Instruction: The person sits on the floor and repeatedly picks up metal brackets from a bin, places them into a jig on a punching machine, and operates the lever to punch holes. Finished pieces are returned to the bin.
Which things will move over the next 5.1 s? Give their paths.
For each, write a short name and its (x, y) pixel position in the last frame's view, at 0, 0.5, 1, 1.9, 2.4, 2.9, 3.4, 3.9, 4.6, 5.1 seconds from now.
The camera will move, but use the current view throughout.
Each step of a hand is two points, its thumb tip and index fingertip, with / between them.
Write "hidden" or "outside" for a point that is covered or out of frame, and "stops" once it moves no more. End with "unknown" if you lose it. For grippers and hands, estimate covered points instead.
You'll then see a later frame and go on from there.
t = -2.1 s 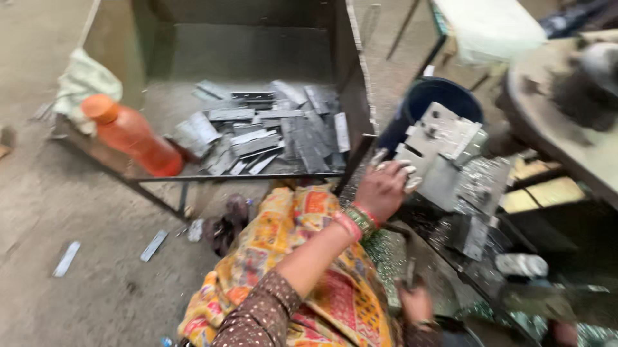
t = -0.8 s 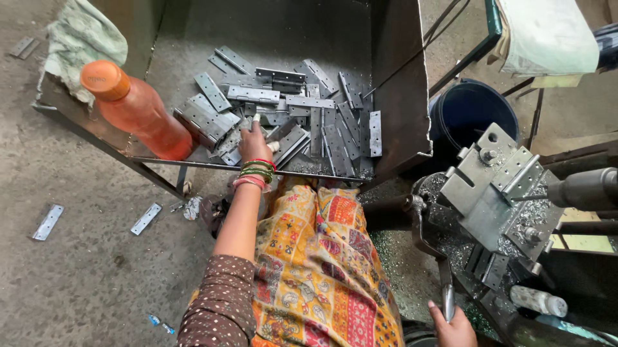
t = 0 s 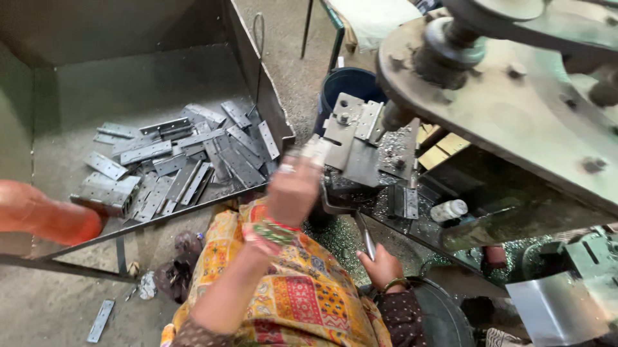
metal machine lever: (364, 231) (362, 231) (353, 239) (355, 241) (361, 234) (361, 233) (363, 234) (362, 233) (355, 240) (352, 243)
steel hinge with holes: (314, 152) (370, 164) (371, 156) (371, 129) (370, 121) (370, 132) (375, 179) (355, 151) (365, 158) (366, 158)
left hand: (309, 178)/(309, 168) (357, 185)/(358, 175) (356, 180)/(354, 172) (363, 157)/(362, 155) (362, 148)/(360, 145) (362, 161)/(358, 162) (385, 188)/(369, 184) (356, 163)/(337, 152) (360, 177)/(355, 168) (359, 178)/(354, 170)
right hand: (358, 253)/(373, 256) (358, 254)/(374, 258) (349, 259)/(361, 254) (355, 256)/(365, 254) (350, 259)/(361, 261) (356, 255)/(367, 264) (357, 254)/(371, 259) (358, 254)/(370, 261) (351, 259)/(361, 256) (353, 255)/(363, 255)

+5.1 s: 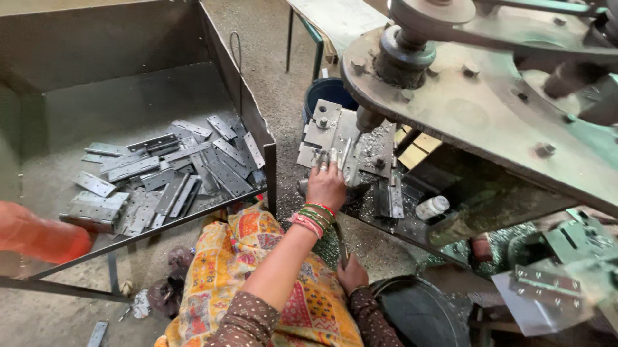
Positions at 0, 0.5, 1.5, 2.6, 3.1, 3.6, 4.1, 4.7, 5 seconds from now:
metal machine lever: (341, 244) (344, 242) (350, 235) (357, 221) (353, 219) (351, 223) stops
steel hinge with holes: (346, 159) (345, 146) (348, 131) (348, 121) stops
steel hinge with holes: (183, 197) (183, 197) (183, 197) (184, 179) (180, 178) (164, 194) (220, 163) (340, 170) (342, 160)
left hand: (340, 178)/(335, 171) (342, 164)/(336, 157) (338, 167)/(337, 165) (188, 191)/(170, 181) (182, 194)/(168, 181) (177, 200)/(166, 189) (225, 170)/(222, 165) (343, 201)/(330, 166) (343, 181)/(337, 169)
right hand: (341, 256)/(352, 255) (341, 257)/(352, 258) (340, 261)/(352, 267) (355, 246)/(370, 251) (351, 246)/(361, 251) (348, 248)/(363, 256) (344, 253)/(359, 257) (343, 251)/(360, 254) (346, 247)/(363, 249)

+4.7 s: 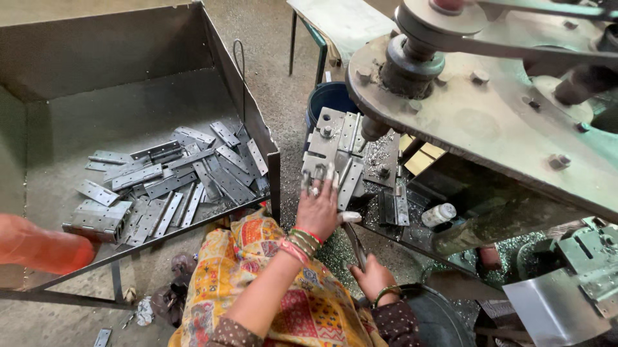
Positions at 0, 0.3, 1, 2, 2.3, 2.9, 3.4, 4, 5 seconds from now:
metal machine lever: (354, 243) (356, 239) (356, 244) (347, 250) (353, 245) (356, 244) (354, 241) (354, 242) (344, 253)
steel hinge with holes: (353, 133) (354, 130) (354, 120) hidden hidden hidden hidden hidden hidden
steel hinge with holes: (346, 181) (348, 170) (347, 159) (351, 145) (351, 134) (348, 172) (348, 169) stops
left hand: (350, 213)/(336, 178) (349, 193)/(343, 180) (342, 179)/(340, 171) (343, 171)/(343, 162) (343, 159)/(343, 154) (343, 205)/(340, 192) (363, 180)/(362, 175) (345, 193)/(341, 182) (343, 188)/(340, 181)

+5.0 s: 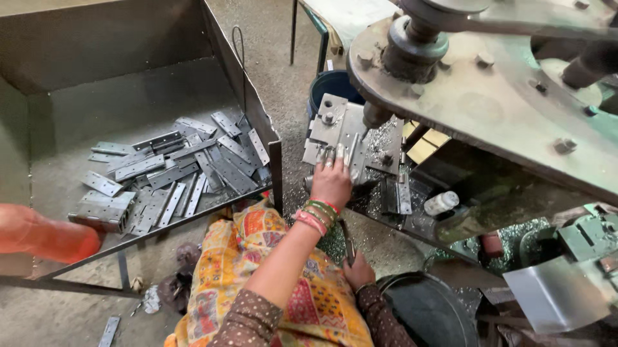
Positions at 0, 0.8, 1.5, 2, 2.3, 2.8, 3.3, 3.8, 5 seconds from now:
metal machine lever: (347, 241) (356, 231) (355, 234) (362, 233) (368, 218) (370, 218) (371, 220) (367, 223) (350, 237)
steel hinge with holes: (351, 154) (355, 135) (356, 122) (363, 115) (363, 115) (363, 115) (363, 115) (363, 115) (357, 113)
steel hinge with holes: (168, 204) (168, 204) (168, 204) (168, 204) (166, 186) (149, 189) (156, 185) (143, 191) (348, 155)
left hand: (345, 176)/(342, 169) (346, 165)/(344, 160) (346, 152)/(345, 149) (308, 172)/(307, 158) (191, 189)/(176, 185) (180, 195)/(159, 185) (168, 193)/(163, 188) (161, 200)/(156, 187) (345, 177)/(341, 170)
right hand: (346, 255)/(358, 250) (349, 257)/(361, 259) (346, 258)/(357, 261) (356, 254)/(368, 249) (368, 243)/(383, 251) (364, 247)/(375, 252) (367, 246)/(379, 253) (364, 247)/(378, 257) (349, 250)/(361, 251)

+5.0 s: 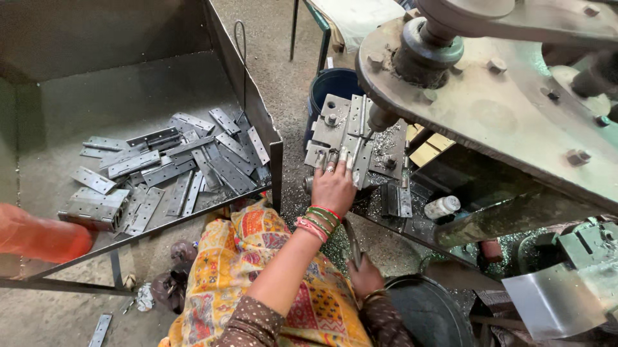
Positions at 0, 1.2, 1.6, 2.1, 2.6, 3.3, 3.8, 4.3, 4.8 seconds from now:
metal machine lever: (351, 241) (356, 233) (356, 234) (355, 233) (361, 228) (360, 229) (348, 244) (355, 239) (356, 238)
steel hinge with holes: (354, 160) (352, 126) (349, 130) (349, 128) (351, 129) (347, 159) (352, 146) (356, 130) (356, 125)
left hand: (350, 181)/(345, 174) (339, 135)/(343, 118) (343, 176)/(343, 160) (347, 159)/(347, 152) (352, 153)/(347, 157) (347, 180)/(345, 172) (349, 167)/(346, 161) (352, 161)/(351, 159) (347, 152)/(348, 152)
right hand: (350, 254)/(362, 255) (353, 257)/(367, 261) (351, 255)/(368, 262) (353, 255)/(369, 258) (352, 247)/(372, 251) (354, 248)/(374, 248) (348, 260)/(362, 252) (348, 262)/(361, 265) (346, 263)/(359, 269)

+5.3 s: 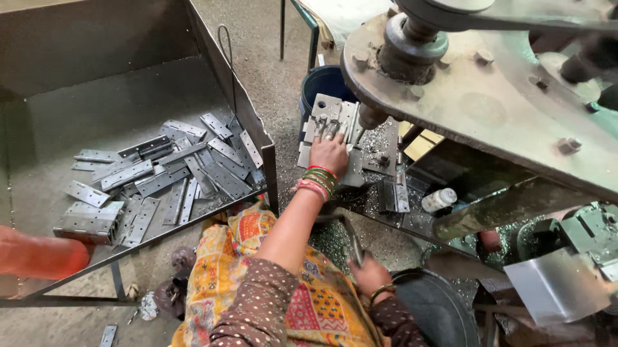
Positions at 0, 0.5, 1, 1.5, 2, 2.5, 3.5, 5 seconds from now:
metal machine lever: (352, 239) (355, 235) (355, 234) (351, 241) (355, 236) (351, 240) (348, 243) (373, 217)
steel hinge with holes: (350, 123) (356, 185) (343, 155) (349, 157) (348, 144) (348, 142) (353, 120) (366, 111)
left hand: (343, 147)/(341, 148) (351, 201)/(351, 194) (344, 173)/(329, 154) (345, 175)/(341, 163) (343, 166)/(341, 162) (342, 168)/(339, 160) (345, 147)/(343, 144) (125, 230)/(103, 222)
right hand: (348, 259)/(358, 261) (350, 254)/(367, 257) (352, 254)/(368, 257) (348, 258)/(358, 257) (345, 261)/(357, 262) (347, 263)/(356, 260) (344, 259)/(354, 252) (369, 245)/(385, 245)

